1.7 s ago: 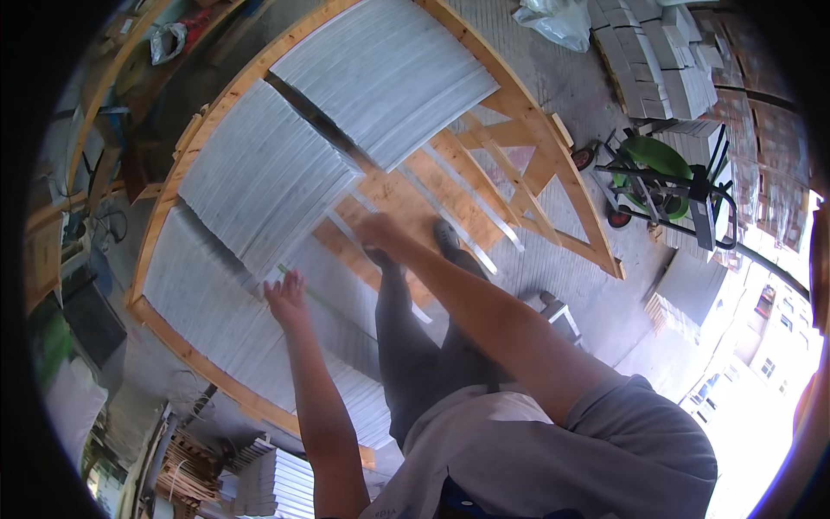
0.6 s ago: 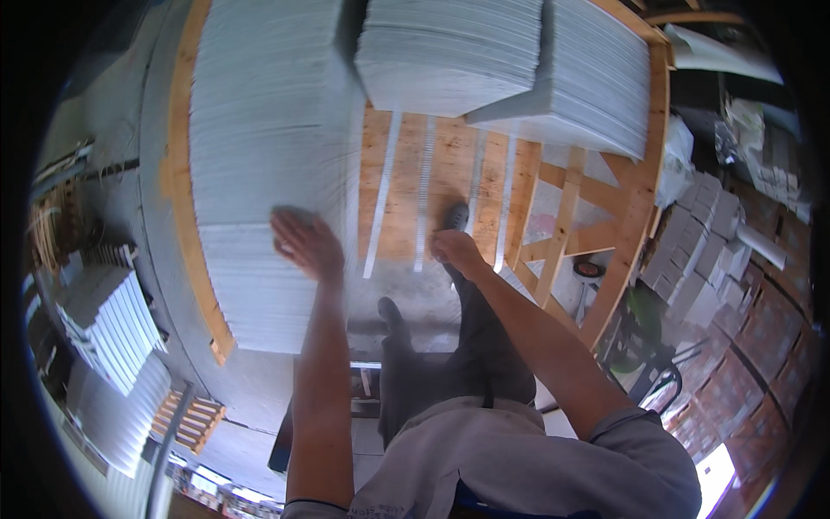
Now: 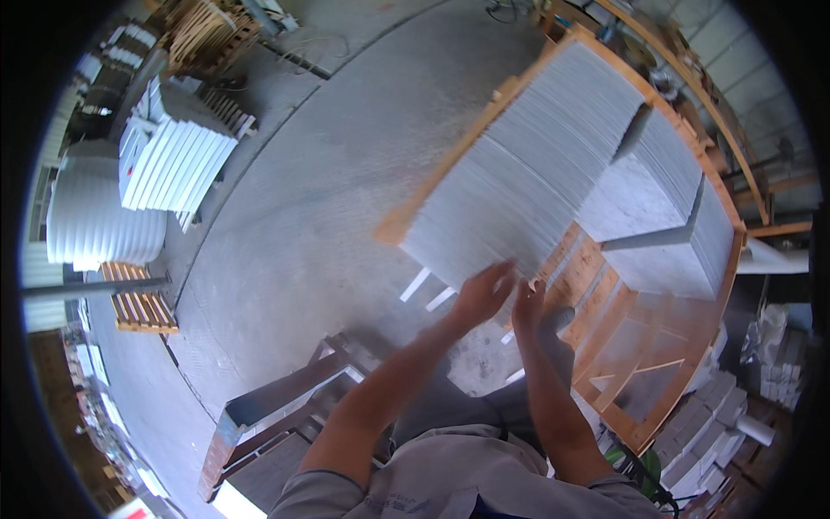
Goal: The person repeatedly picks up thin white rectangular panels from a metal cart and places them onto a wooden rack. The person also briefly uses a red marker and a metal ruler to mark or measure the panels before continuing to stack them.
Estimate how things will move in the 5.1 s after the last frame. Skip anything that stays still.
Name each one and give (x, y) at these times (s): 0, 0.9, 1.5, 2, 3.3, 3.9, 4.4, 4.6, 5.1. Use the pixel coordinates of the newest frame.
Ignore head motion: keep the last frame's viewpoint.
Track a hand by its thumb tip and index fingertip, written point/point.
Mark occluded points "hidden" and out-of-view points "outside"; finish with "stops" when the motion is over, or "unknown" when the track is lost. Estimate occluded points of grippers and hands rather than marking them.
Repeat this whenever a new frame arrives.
left hand: (507, 281)/(509, 262) (324, 355)/(331, 358) (271, 240)/(275, 242) (247, 212)/(246, 207) (334, 61)/(332, 67) (374, 15)/(373, 19) outside/(402, 4) outside outside
right hand: (524, 281)/(535, 279) (501, 281)/(535, 282) (504, 279)/(536, 284) (411, 303)/(409, 315) (461, 60)/(457, 63) (475, 68)/(474, 69) outside outside outside

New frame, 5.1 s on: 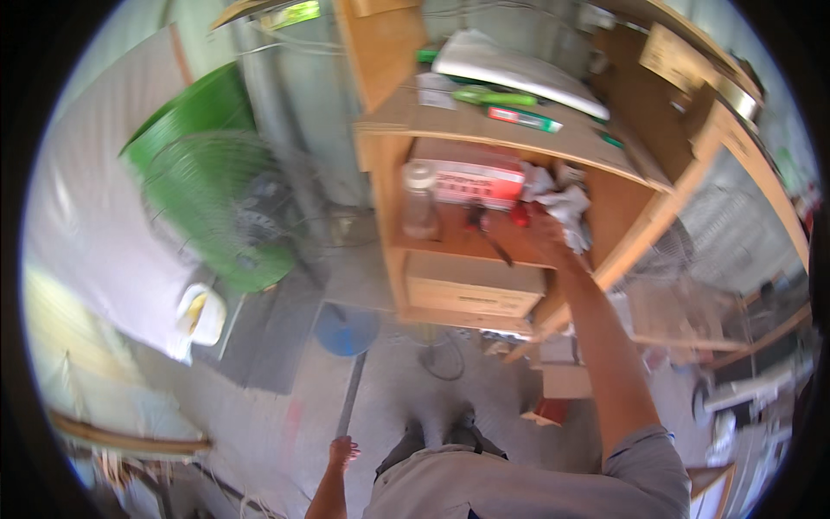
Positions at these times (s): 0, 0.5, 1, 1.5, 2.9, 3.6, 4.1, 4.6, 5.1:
red tape measure: (520, 215) (524, 208) (453, 424) (469, 476) outside outside hidden hidden hidden
left hand: (348, 438)/(353, 441) (383, 472)/(387, 478) (429, 418)/(433, 425) (475, 461)/(470, 467) outside outside unknown
right hand: (522, 215)/(523, 204) (526, 218)/(531, 195) (453, 432)/(460, 418) (468, 485)/(491, 479) outside outside unknown

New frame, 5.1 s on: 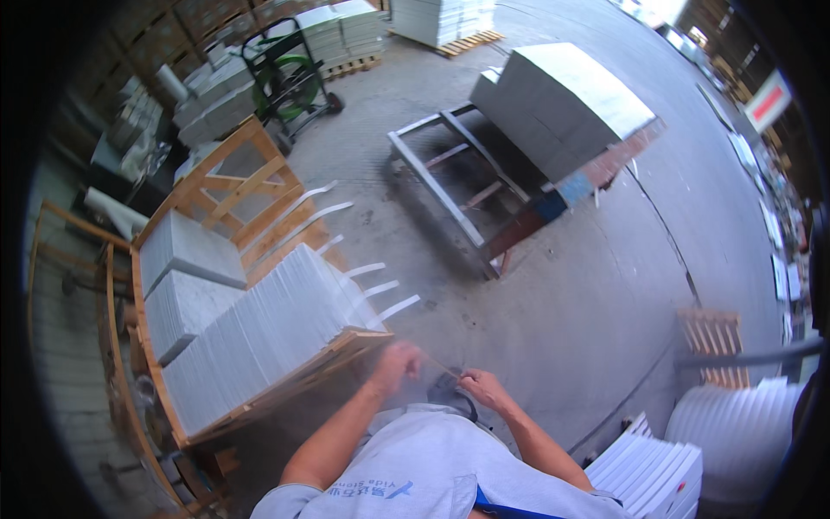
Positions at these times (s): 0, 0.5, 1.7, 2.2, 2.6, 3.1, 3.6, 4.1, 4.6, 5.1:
red tape measure: (466, 380) (488, 289) (385, 151) (383, 116) (371, 116) (357, 152) (336, 186) (328, 201) (323, 212) (322, 211)
left hand: (415, 349)/(417, 357) (298, 234)/(308, 237) (327, 178)/(333, 178) (281, 191)/(286, 191) (292, 187)/(296, 189) (299, 208)/(304, 207) (290, 234)/(294, 232) (294, 238)/(298, 237) stops
right hand: (464, 382)/(462, 382) (489, 300)/(489, 306) (386, 153)/(388, 160) (389, 124)/(393, 129) (379, 125)/(382, 128) (368, 159)/(370, 161) (343, 190)/(347, 191) (328, 203)/(332, 206) (321, 215)/(326, 216) (321, 214)/(324, 216)

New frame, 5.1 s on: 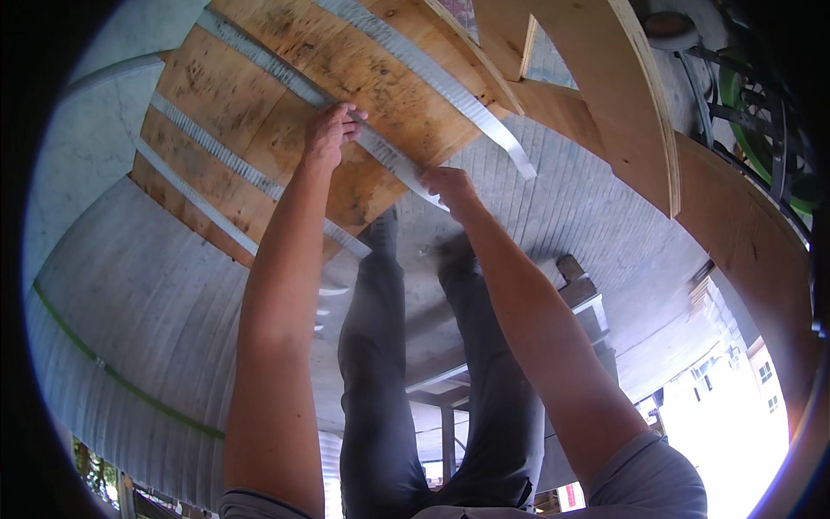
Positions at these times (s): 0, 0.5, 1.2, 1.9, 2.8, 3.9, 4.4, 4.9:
red tape measure: (434, 183) (460, 238) outside outside outside outside (514, 479) (456, 472)
left hand: (345, 103)/(354, 107) (336, 141)/(351, 140) unknown
right hand: (426, 179)/(424, 185) (456, 232)/(447, 236) outside/(470, 515) outside outside outside (520, 480)/(511, 474) (462, 474)/(458, 466)

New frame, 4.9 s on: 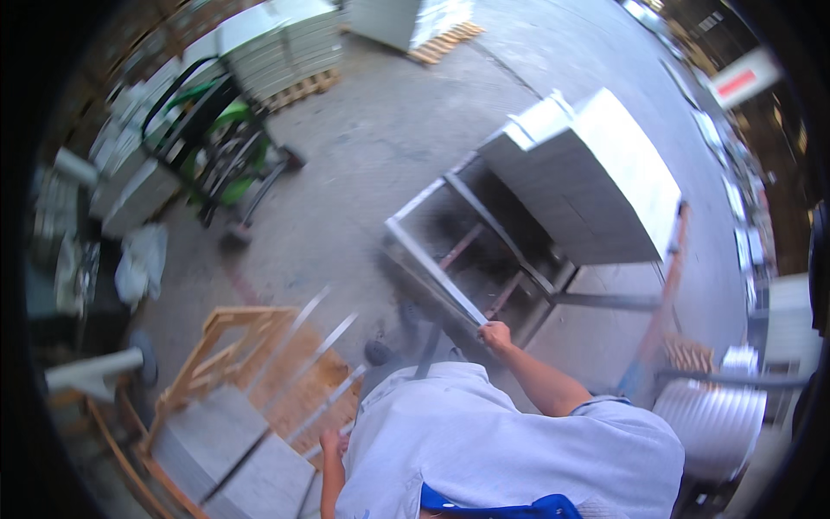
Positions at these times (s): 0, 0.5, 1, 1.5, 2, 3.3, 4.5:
red tape measure: (486, 333) (480, 349) (484, 293) (481, 221) (487, 182) (578, 172) (546, 119)
left hand: (335, 425)/(338, 427) (315, 364)/(317, 365) (320, 343)/(322, 347) (307, 269)/(310, 274) (290, 154)/(290, 161) (411, 71)/(407, 74) (471, 50)/(467, 54)
right hand: (483, 331)/(482, 331) (477, 347)/(476, 346) (482, 286)/(481, 290) (484, 215)/(480, 217) (497, 178)/(494, 178) (585, 174)/(585, 173) (553, 123)/(549, 121)

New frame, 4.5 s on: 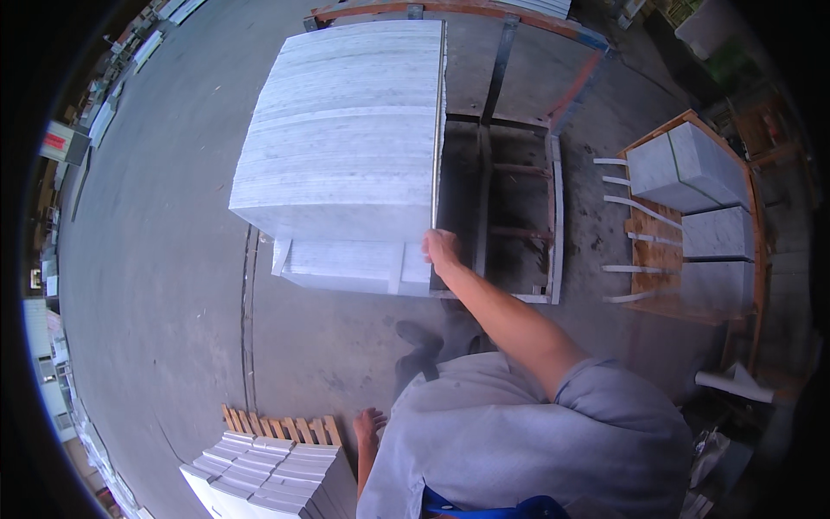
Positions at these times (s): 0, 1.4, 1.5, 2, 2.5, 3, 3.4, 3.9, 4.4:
red tape measure: (432, 248) (431, 255) (431, 255) (429, 255) (428, 251) (429, 255) (431, 256) (427, 248) (462, 241)
left hand: (374, 411)/(376, 408) (381, 391)/(386, 391) (381, 390)/(386, 390) (383, 385)/(385, 383) (383, 356)/(389, 357) (422, 244)/(434, 254) (426, 250)/(436, 254) (424, 251)/(435, 258) (399, 316)/(403, 324)
right hand: (429, 236)/(425, 243) (426, 233)/(423, 247) (425, 234)/(423, 248) (429, 232)/(423, 241) (426, 236)/(423, 251) (427, 237)/(427, 247) (428, 224)/(425, 231) (430, 211)/(424, 218) (471, 212)/(466, 216)

